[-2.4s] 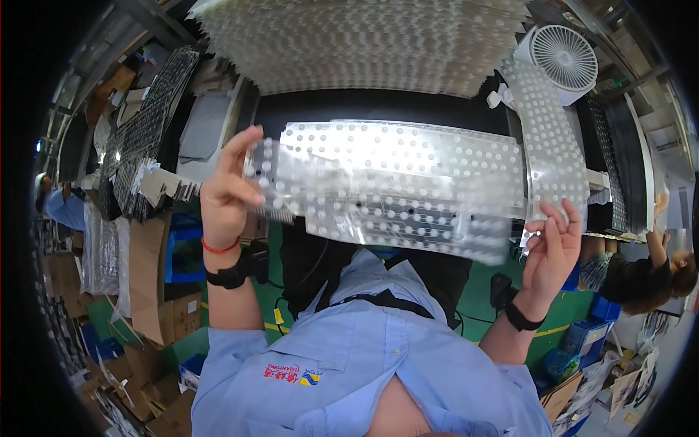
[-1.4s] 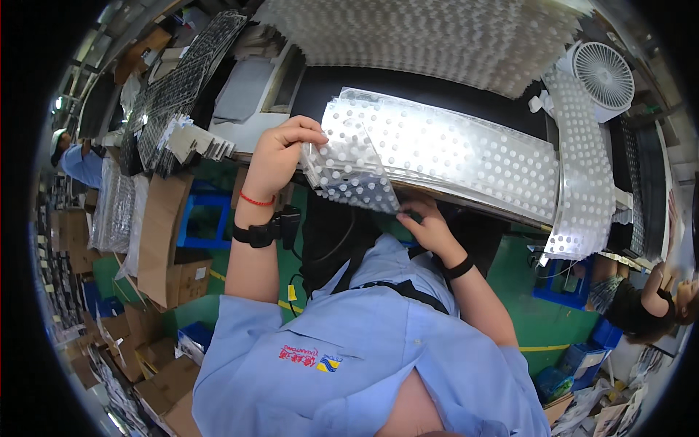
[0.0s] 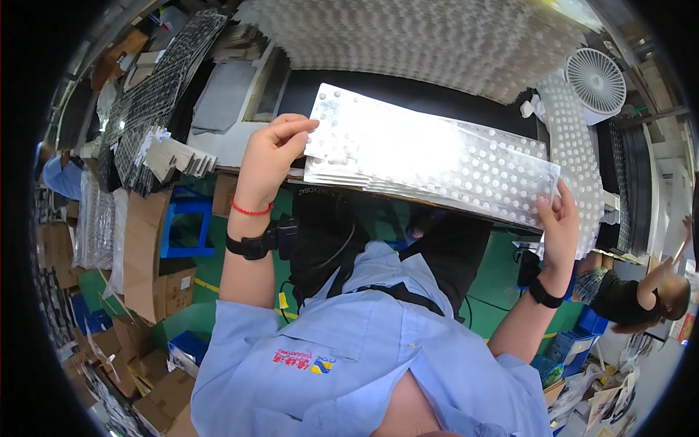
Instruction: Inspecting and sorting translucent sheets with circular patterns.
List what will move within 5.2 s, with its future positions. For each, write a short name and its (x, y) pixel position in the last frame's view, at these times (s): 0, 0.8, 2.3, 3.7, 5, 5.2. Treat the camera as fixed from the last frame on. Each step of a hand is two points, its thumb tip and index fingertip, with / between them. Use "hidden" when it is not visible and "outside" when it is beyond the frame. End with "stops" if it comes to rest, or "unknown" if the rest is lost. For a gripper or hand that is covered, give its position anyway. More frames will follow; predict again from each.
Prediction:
translucent dotted sheet: (428, 151) (421, 151) (525, 239) (574, 174) stops
translucent dotted sheet: hidden hidden hidden (452, 162) (423, 159) (410, 155)
left hand: (305, 137)/(317, 127) (305, 129)/(302, 113) (524, 208)/(529, 175) (340, 153)/(341, 118) (301, 135)/(311, 125) (286, 132)/(298, 125)
right hand: (543, 200)/(556, 176) (533, 180)/(548, 165) (530, 322)/(524, 275) (575, 263)/(601, 263) (505, 191)/(538, 180) (502, 191)/(533, 177)

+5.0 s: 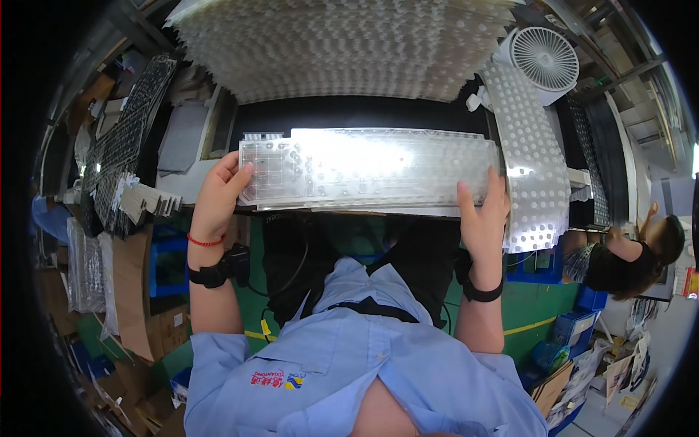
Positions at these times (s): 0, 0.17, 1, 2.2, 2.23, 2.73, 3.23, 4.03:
translucent dotted sheet: (369, 172) (355, 170) (352, 167) (372, 183) (375, 181) (388, 191) (456, 217) (533, 171)
left hand: (250, 167)/(261, 156) (238, 166)/(249, 157) (223, 181)/(226, 178) (281, 172)/(273, 135) (304, 175)/(301, 135) (381, 190)/(384, 149) (421, 200)/(423, 182) (527, 134)/(526, 140)
right hand: (460, 189)/(494, 171) (455, 189)/(488, 169) (488, 177)/(487, 168) (474, 191)/(481, 171) (474, 191)/(481, 172) (477, 199)/(494, 173) (536, 270)/(549, 208) (550, 244)/(569, 229)

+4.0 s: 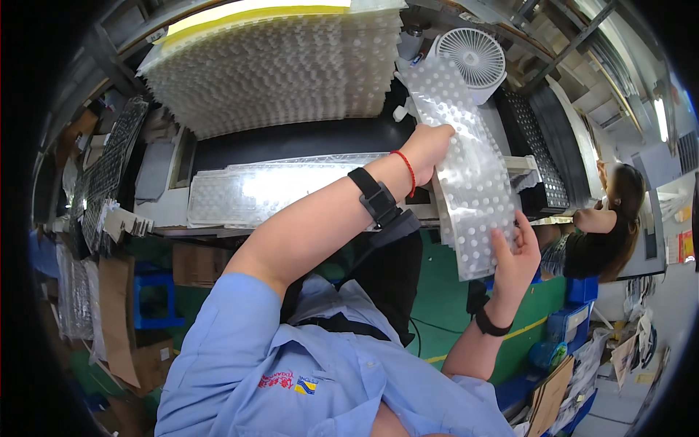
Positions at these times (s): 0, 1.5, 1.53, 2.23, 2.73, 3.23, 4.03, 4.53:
translucent dotted sheet: (464, 164) (447, 152) stops
left hand: (452, 130)/(456, 138) (195, 203)/(196, 189) (194, 203)/(195, 189) (190, 199)/(185, 180) (201, 204)/(184, 176) (195, 210)/(182, 176) (189, 209)/(182, 182) (185, 199)/(184, 178)
right hand: (495, 232)/(514, 214) (390, 207)/(408, 181) (390, 206)/(408, 180) (393, 202)/(410, 175) (400, 199)/(418, 170) stops

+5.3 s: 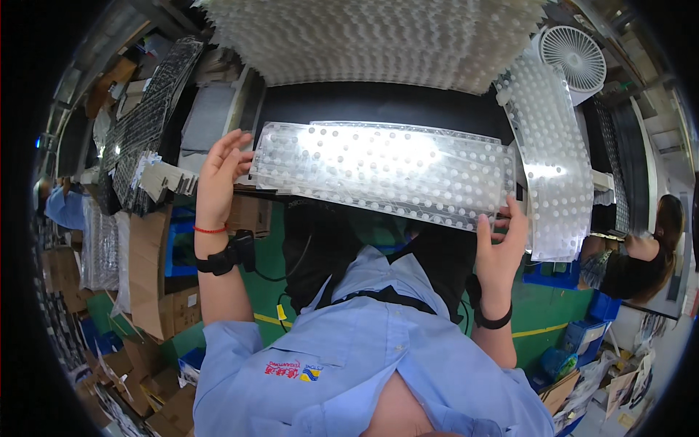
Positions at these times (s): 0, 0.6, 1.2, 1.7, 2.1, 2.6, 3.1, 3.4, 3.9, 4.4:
stack of translucent dotted keyboard sheets: (381, 169) (381, 169) (380, 168) (379, 164) (381, 165) (380, 175) (378, 185) (375, 173) (390, 181) (389, 165)
left hand: (240, 153)/(244, 134) (264, 154)/(263, 143) (264, 156)/(267, 139) (252, 153)/(252, 138) (259, 164)/(263, 154) (264, 198)/(258, 186) (267, 203)/(273, 194) (255, 183)/(259, 167) (257, 177)/(255, 152) (274, 157)/(272, 142)
right hand: (483, 218)/(507, 197) (513, 195)/(536, 172) (487, 190)/(509, 167) (487, 188)/(511, 164) (485, 193)/(511, 168) (483, 195)/(507, 171) (483, 196)/(509, 172) (487, 195)/(513, 166) (497, 209)/(503, 184) (492, 197)/(496, 177)

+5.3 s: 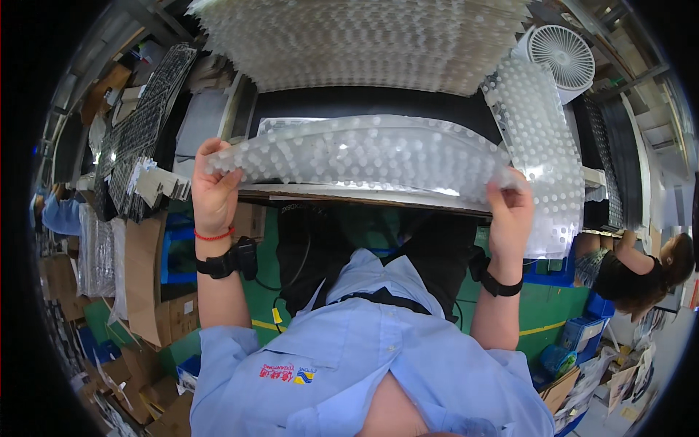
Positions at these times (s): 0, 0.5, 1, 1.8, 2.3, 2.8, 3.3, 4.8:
stack of translucent dotted keyboard sheets: (366, 151) (374, 168) (373, 182) (365, 141) (365, 168) (367, 163) (342, 171) (396, 239)
left hand: (238, 170)/(218, 147) (252, 164)/(239, 164) (229, 160)/(231, 153) (259, 129)/(268, 115) (246, 161)/(245, 137) (257, 149)/(252, 139) (234, 143)/(232, 142) (349, 209)/(375, 172)
right hand: (488, 186)/(494, 173) (504, 195)/(513, 195) (524, 198)/(530, 188) (470, 144)/(492, 124) (476, 177)/(490, 156) (468, 171)/(488, 151) (449, 184)/(476, 158) (449, 269)/(457, 257)

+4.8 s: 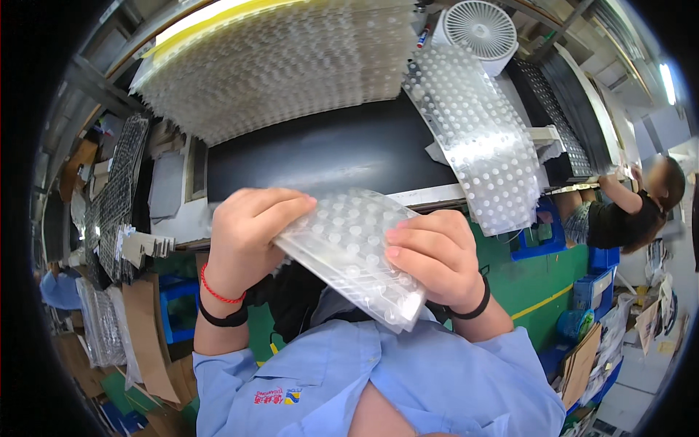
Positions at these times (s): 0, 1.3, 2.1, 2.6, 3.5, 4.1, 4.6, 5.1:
stack of translucent dotted keyboard sheets: (349, 249) (311, 195) (308, 192) (308, 192) (308, 192) (308, 192) (308, 192) hidden
loose pile of translucent dotted sheets: (475, 137) (475, 137) (480, 147) (484, 146) (539, 169) (581, 199) (428, 198) (301, 195)
left hand: (295, 230)/(303, 192) (222, 199)/(218, 182) (233, 199)/(197, 181) (470, 138)/(466, 145) (490, 90)/(521, 107) (573, 188)/(592, 180) (301, 284)/(383, 197) (216, 201)/(221, 178)
right hand: (397, 264)/(394, 249) (490, 215)/(538, 209) (510, 217)/(519, 206) (479, 215)/(524, 200) (547, 250)/(579, 229) (552, 317)/(565, 281) (518, 304)/(509, 252) (458, 193)/(429, 182)

